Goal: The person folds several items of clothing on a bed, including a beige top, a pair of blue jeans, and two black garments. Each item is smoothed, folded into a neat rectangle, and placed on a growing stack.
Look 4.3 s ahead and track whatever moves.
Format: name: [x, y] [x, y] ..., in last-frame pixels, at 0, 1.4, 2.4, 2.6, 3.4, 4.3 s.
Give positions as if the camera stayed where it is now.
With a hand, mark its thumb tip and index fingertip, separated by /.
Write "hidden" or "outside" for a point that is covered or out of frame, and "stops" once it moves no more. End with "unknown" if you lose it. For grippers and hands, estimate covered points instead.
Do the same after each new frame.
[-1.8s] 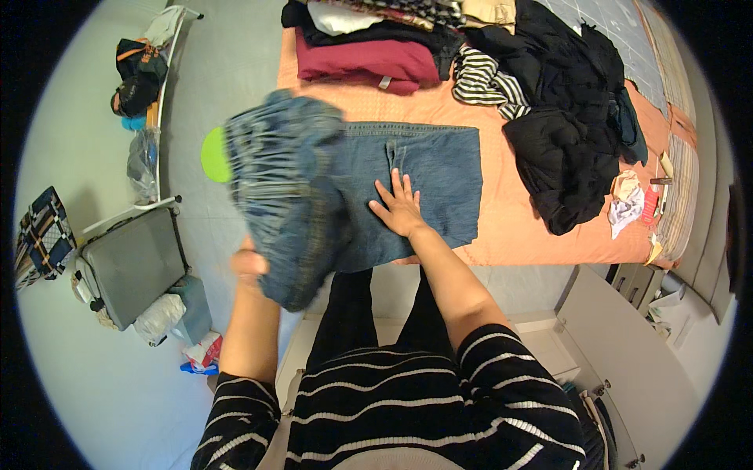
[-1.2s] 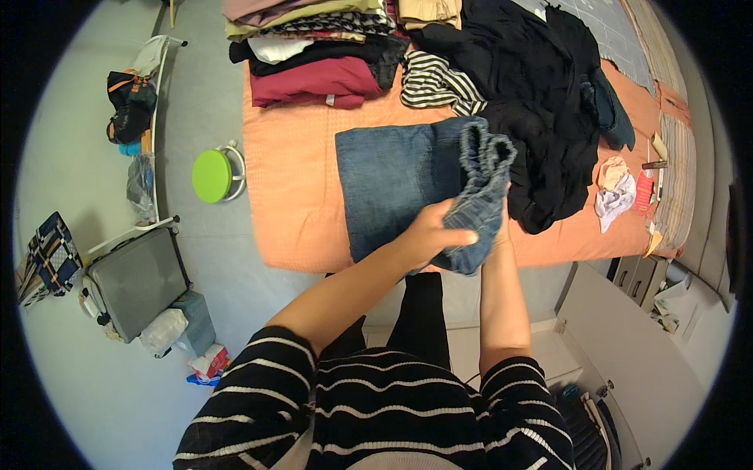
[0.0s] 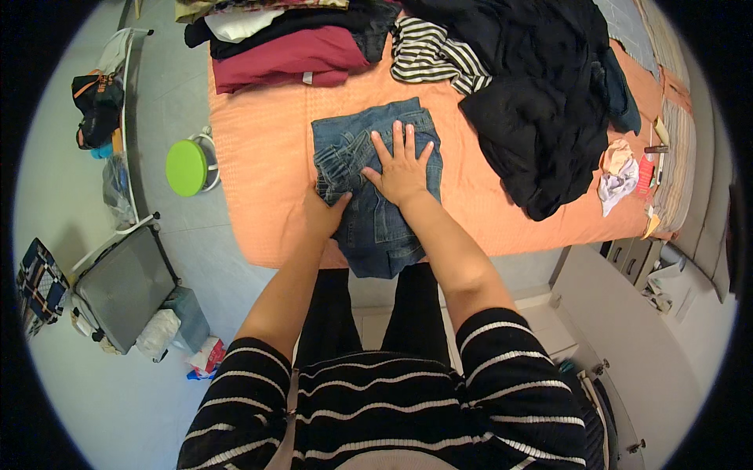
blue jeans: [376, 188] outside outside outside outside outside
left hand: [347, 194]/[316, 179] outside outside outside outside [379, 119]/[374, 87]
right hand: [367, 170]/[376, 133] [568, 97]/[554, 55] outside outside [502, 134]/[497, 131] [508, 170]/[515, 154]

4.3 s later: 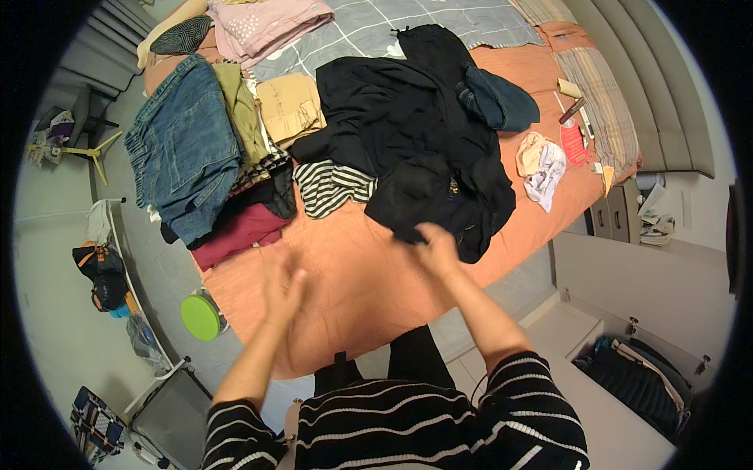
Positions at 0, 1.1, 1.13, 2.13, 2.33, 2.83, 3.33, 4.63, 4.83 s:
black trousers: [424, 206] outside outside [231, 439] [283, 402] [329, 374] [304, 457] [292, 454] [260, 466]
small black top: hidden [390, 445] [390, 445] [389, 311] [388, 292] [442, 239] [505, 300] stops
left hand: [301, 270]/[290, 248] outside outside/[175, 469] [215, 439]/[210, 404] [257, 394]/[253, 364] [312, 369]/[308, 347] [269, 426]/[228, 401] [107, 396]/[112, 374] [72, 405]/[79, 382]
right hand: [416, 247]/[416, 232] [404, 359]/[376, 336] [427, 385]/[400, 357] [395, 323]/[400, 286] [369, 315]/[358, 271] [468, 200]/[475, 184] [373, 313]/[367, 225] [484, 365]/[485, 356] [555, 352]/[595, 318]

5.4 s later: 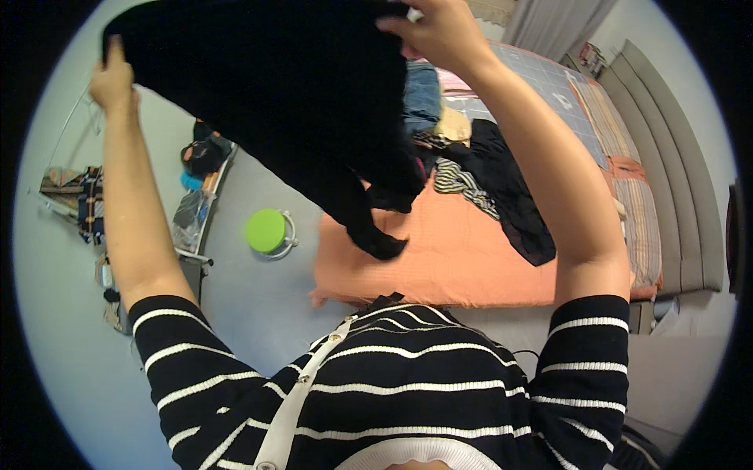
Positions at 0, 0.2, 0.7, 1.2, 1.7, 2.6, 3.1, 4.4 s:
black trousers: [294, 100] [184, 118] [210, 109] [461, 173] [460, 223] [446, 193] [421, 155] [317, 109]
right hand: [389, 28]/[391, 6] outside [264, 40]/[275, 26] [592, 260]/[600, 263] [540, 284]/[538, 292] [511, 210]/[506, 219] [463, 160]/[470, 133] [383, 97]/[405, 72]

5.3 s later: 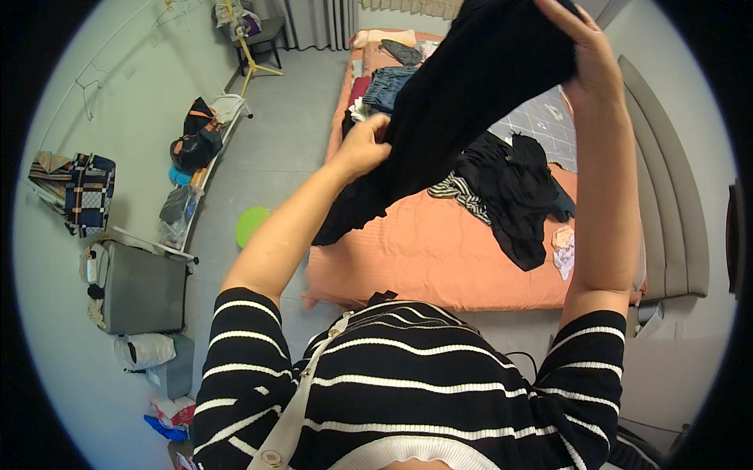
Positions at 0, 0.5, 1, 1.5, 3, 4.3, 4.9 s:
black trousers: [453, 106] [583, 199] [625, 313] [569, 246] [426, 254] [383, 234] [362, 225]
left hand: [388, 146]/[393, 131] [455, 204]/[463, 209] [545, 312]/[555, 303] [467, 201]/[468, 198] [365, 274]/[358, 271] [311, 217]/[303, 213] [281, 218]/[284, 216]

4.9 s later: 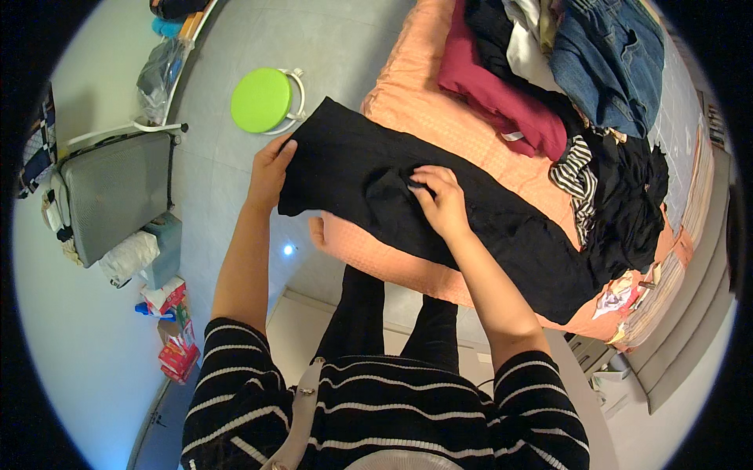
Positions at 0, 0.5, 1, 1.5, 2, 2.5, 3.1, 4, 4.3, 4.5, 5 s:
black trousers: [447, 211] [457, 204] [469, 215] [463, 214] [459, 222] [460, 218] [486, 232] stops
left hand: [295, 144]/[302, 135] [385, 258]/[382, 227] [344, 165]/[326, 161] [311, 181]/[308, 186] [295, 161]/[300, 157] [263, 157]/[276, 148] [235, 142]/[249, 131] [243, 121]/[260, 113] [237, 125]/[253, 117] stops
right hand: [417, 188]/[415, 179] [406, 225]/[397, 215] [357, 145]/[363, 118] [498, 209]/[503, 199] [420, 227]/[422, 200] [428, 273]/[438, 248] [474, 293]/[486, 293] [494, 289]/[505, 298] [500, 288]/[511, 292] [489, 308]/[495, 307] [489, 288]/[506, 286]

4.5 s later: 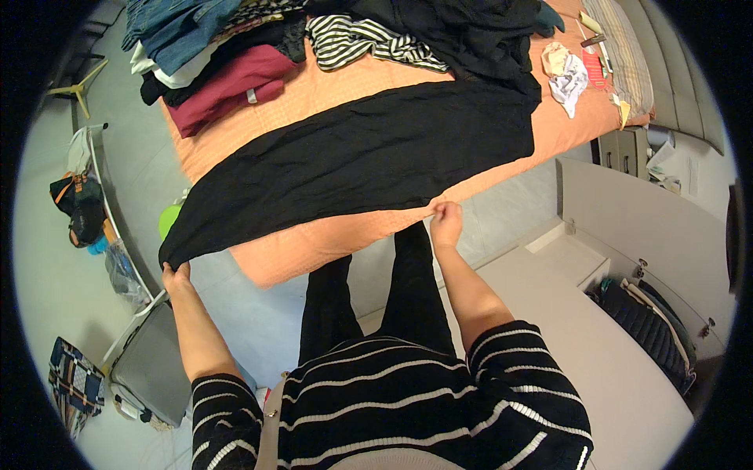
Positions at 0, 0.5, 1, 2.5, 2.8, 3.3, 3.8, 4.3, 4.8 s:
black trousers: [365, 155] [360, 156] [354, 172] [314, 178] [321, 163] [401, 154] [391, 149] [388, 151] [398, 154]
left hand: [163, 262]/[168, 248] [161, 262]/[167, 248] [171, 263]/[178, 250] [190, 260]/[194, 246] [237, 223]/[234, 203] [332, 194]/[313, 177] [353, 225]/[345, 196] [282, 220]/[279, 215] [303, 191]/[288, 194]
right hand: [434, 210]/[440, 203] [409, 195]/[423, 178] [433, 221]/[438, 197] [243, 219]/[229, 199] [294, 148]/[261, 177] [384, 165]/[398, 157] [373, 171]/[390, 152] [304, 225]/[297, 194] [303, 192]/[316, 173]

